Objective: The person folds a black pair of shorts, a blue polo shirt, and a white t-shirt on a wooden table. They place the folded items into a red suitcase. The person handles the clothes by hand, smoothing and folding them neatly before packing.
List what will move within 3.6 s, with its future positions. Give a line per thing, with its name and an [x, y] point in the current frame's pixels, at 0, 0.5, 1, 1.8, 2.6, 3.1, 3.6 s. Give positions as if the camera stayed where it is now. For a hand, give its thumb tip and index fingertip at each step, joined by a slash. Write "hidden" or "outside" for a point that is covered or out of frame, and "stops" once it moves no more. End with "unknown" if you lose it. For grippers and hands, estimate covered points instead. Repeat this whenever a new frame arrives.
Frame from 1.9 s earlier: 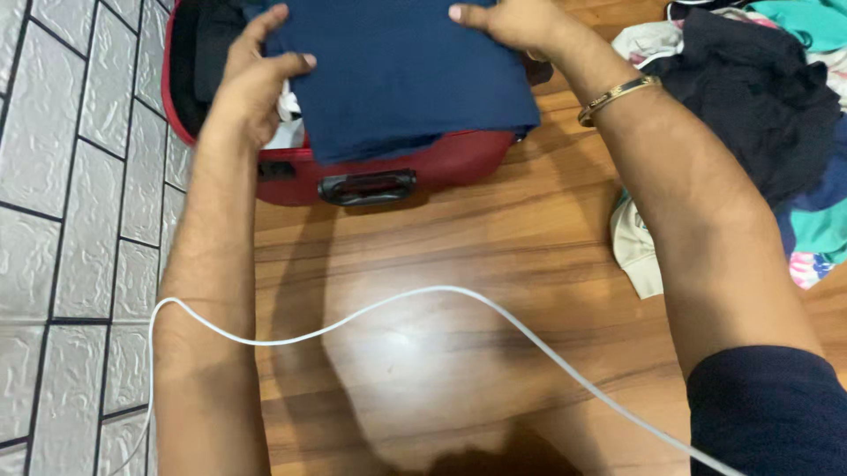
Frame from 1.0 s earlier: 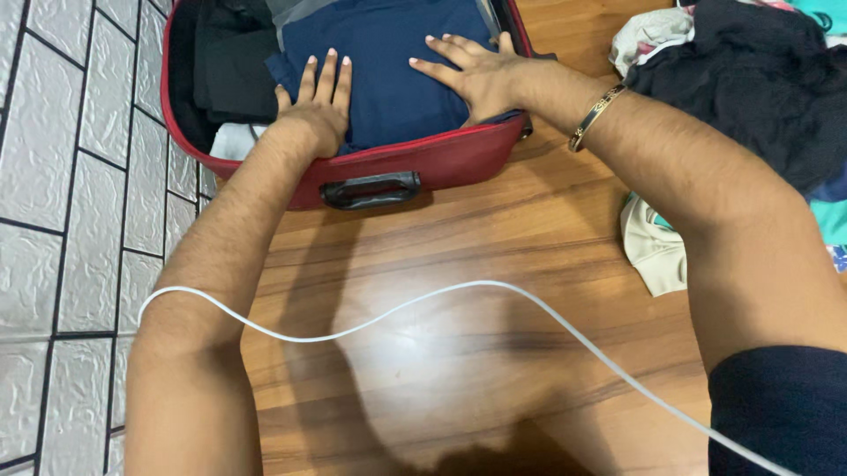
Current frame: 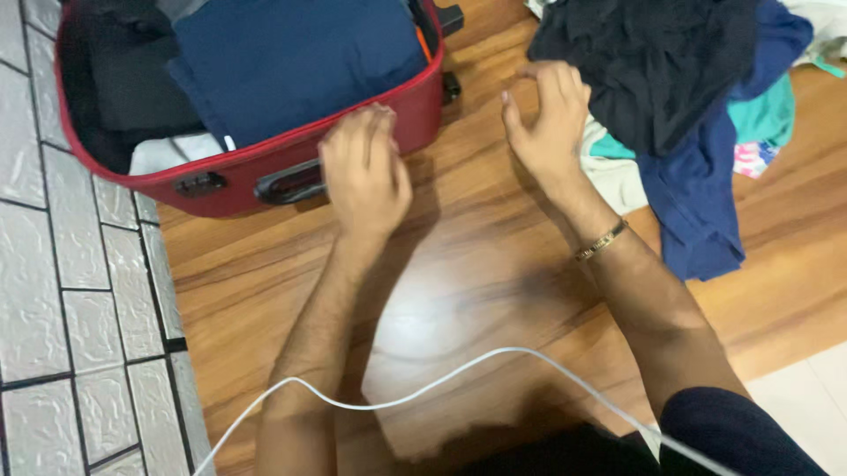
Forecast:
black drawstring pants: [648, 59] [647, 66] [490, 209] outside [445, 334] [470, 338] [475, 362]
left hand: [389, 150]/[385, 112] [489, 236]/[491, 214] [440, 305]/[435, 271] [401, 453]/[319, 390] [111, 347]/[7, 338] [203, 346]/[113, 341] [614, 297]/[586, 244]
right hand: [510, 95]/[523, 73] [622, 116]/[634, 88] [436, 333]/[438, 304] [673, 287]/[685, 244] [611, 231]/[615, 213] [548, 346]/[539, 325] [677, 283]/[670, 264]

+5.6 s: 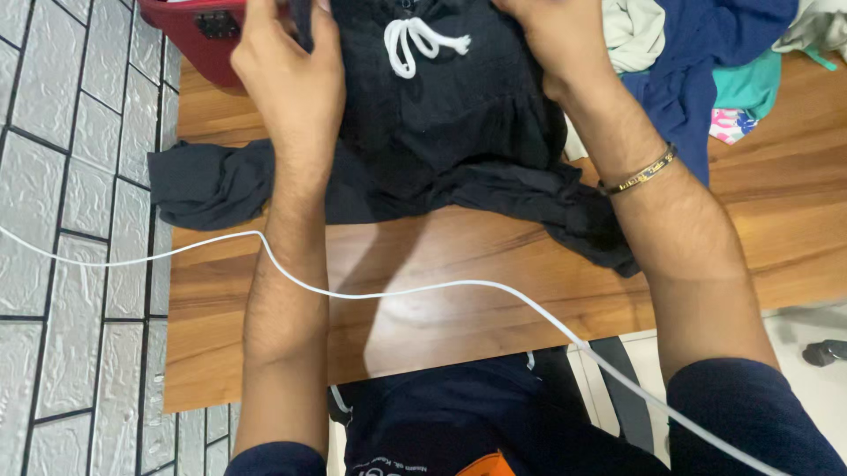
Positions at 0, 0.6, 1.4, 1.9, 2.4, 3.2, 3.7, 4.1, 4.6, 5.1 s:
black drawstring pants: [423, 152] [434, 169] [457, 161] [461, 149] [372, 91] [379, 114] [455, 171] [467, 192] [489, 197] [475, 199]
left hand: outside/[298, 1] [446, 94]/[415, 59] [461, 140]/[429, 136] [460, 159]/[448, 159] [135, 23]/[116, 7] [397, 35]/[389, 41] [474, 83]/[472, 90] [511, 152]/[492, 132] [481, 180]/[483, 166] [464, 173]/[462, 163]
right hand: outside [463, 120]/[438, 90] [486, 36]/[493, 2] unknown

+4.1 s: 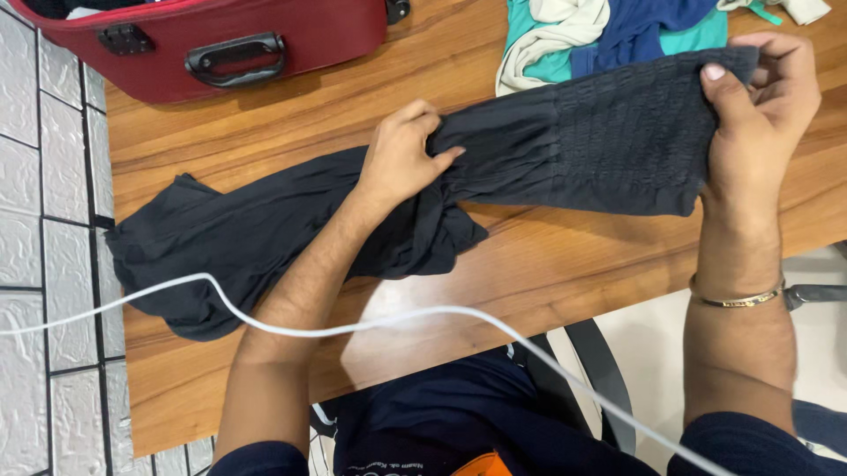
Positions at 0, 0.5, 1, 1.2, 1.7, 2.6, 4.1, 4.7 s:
black drawstring pants: [417, 198] [442, 200] [425, 205] [431, 219] [414, 202] [280, 114] [414, 188] [421, 189]
left hand: [459, 152]/[437, 132] [432, 183]/[433, 168] [410, 180]/[407, 170] [409, 224]/[408, 204] [360, 181]/[345, 169] outside [431, 265]/[433, 211] [149, 195]/[176, 193]
right hand: [713, 70]/[741, 52] [764, 80]/[805, 48] [738, 95]/[769, 76] [732, 88]/[767, 68] [728, 85]/[773, 58] [701, 100]/[717, 60] [460, 128]/[466, 115] [473, 127]/[483, 113]

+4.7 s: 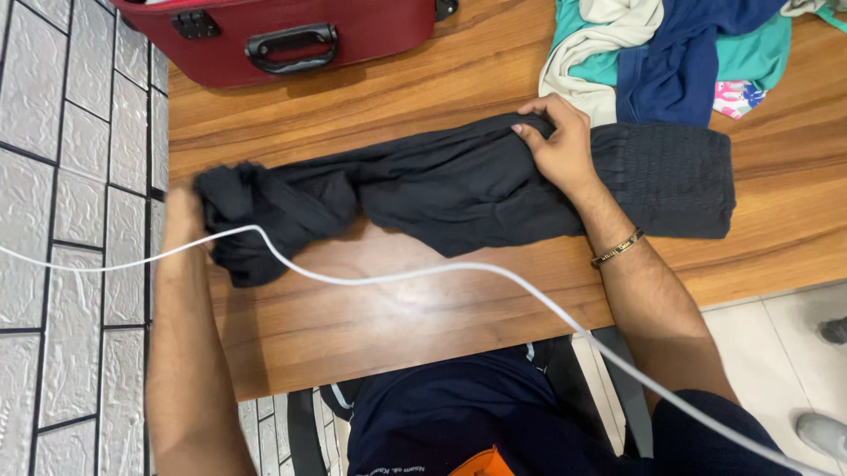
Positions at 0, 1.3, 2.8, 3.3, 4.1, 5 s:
black drawstring pants: [457, 185] [463, 191] [485, 168] [470, 166] [494, 151] [461, 144]
left hand: [196, 175]/[220, 174] [463, 184]/[440, 166] [338, 156]/[316, 150] [346, 194]/[338, 168] [385, 232]/[356, 207] [254, 137]/[234, 138]
right hand: [515, 125]/[527, 111] [522, 136]/[527, 122] [595, 103]/[606, 95] [609, 85]/[627, 73] [621, 73]/[637, 67] [637, 62]/[662, 49]

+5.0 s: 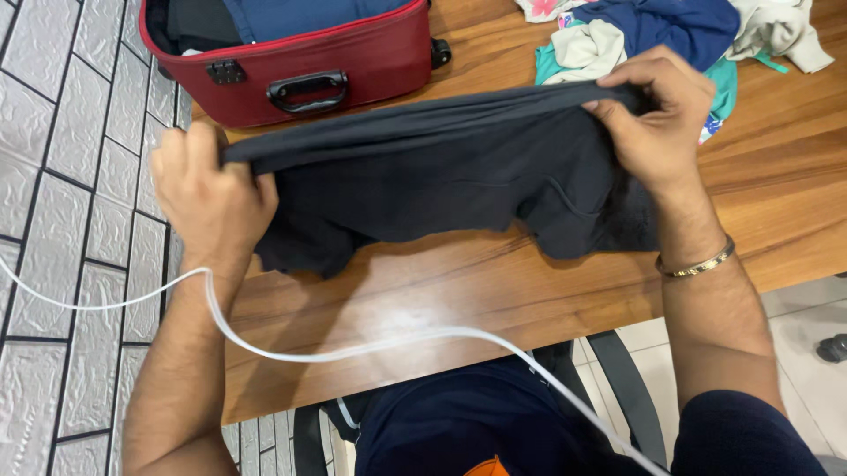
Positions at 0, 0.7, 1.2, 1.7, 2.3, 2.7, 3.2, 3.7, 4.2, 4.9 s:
black drawstring pants: [443, 172] [467, 102] [480, 189] [472, 212] [485, 207] [469, 211] [461, 207] [455, 210] [470, 209] [440, 212]
left hand: [257, 171]/[238, 172] [224, 127]/[225, 118] [196, 160]/[200, 153] [371, 191]/[360, 200] [335, 244]/[325, 240] [290, 255]/[288, 254] [249, 204]/[242, 215] [330, 211]/[300, 172] [360, 252]/[346, 223] [231, 249]/[207, 250]
right hand: [595, 98]/[614, 86] [713, 20]/outside [713, 4]/outside [590, 73]/[588, 28] [415, 216]/[399, 189] [431, 209]/[418, 181] [434, 202]/[425, 172] [412, 183]/[417, 167] [436, 187]/[441, 195] [551, 92]/[512, 88]

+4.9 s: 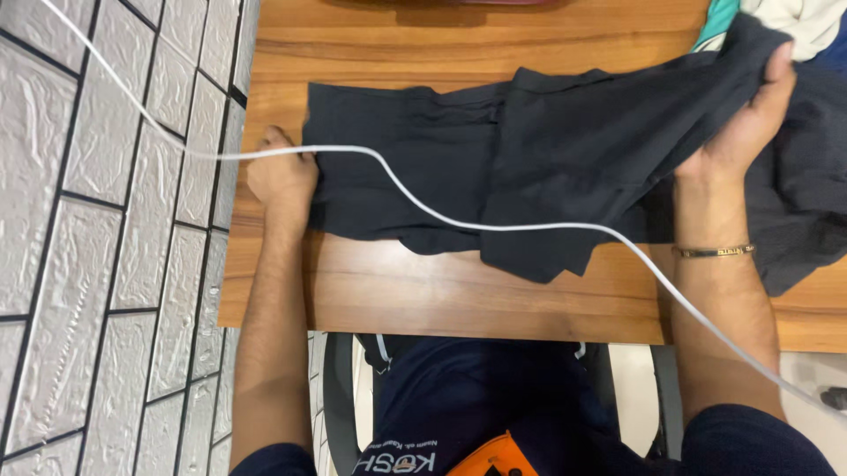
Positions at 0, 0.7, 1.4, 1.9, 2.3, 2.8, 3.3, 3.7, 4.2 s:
black drawstring pants: [576, 165] [556, 154] [490, 143] [489, 121] [493, 143] [516, 137] [527, 146] [542, 142] [562, 142]
left hand: [313, 141]/[285, 134] [308, 122]/[301, 114] [479, 201]/[463, 144] [471, 185]/[454, 130] [370, 74]/[326, 68] [370, 108]/[353, 71] [341, 171]/[338, 143] [423, 241]/[437, 230] [526, 174]/[420, 81]
right hand: [788, 53]/[735, 33] [355, 73]/[334, 78] [336, 108]/[320, 88] [319, 48]/[321, 47] [331, 25]/[334, 16] [376, 31]/[371, 16] outside outside outside

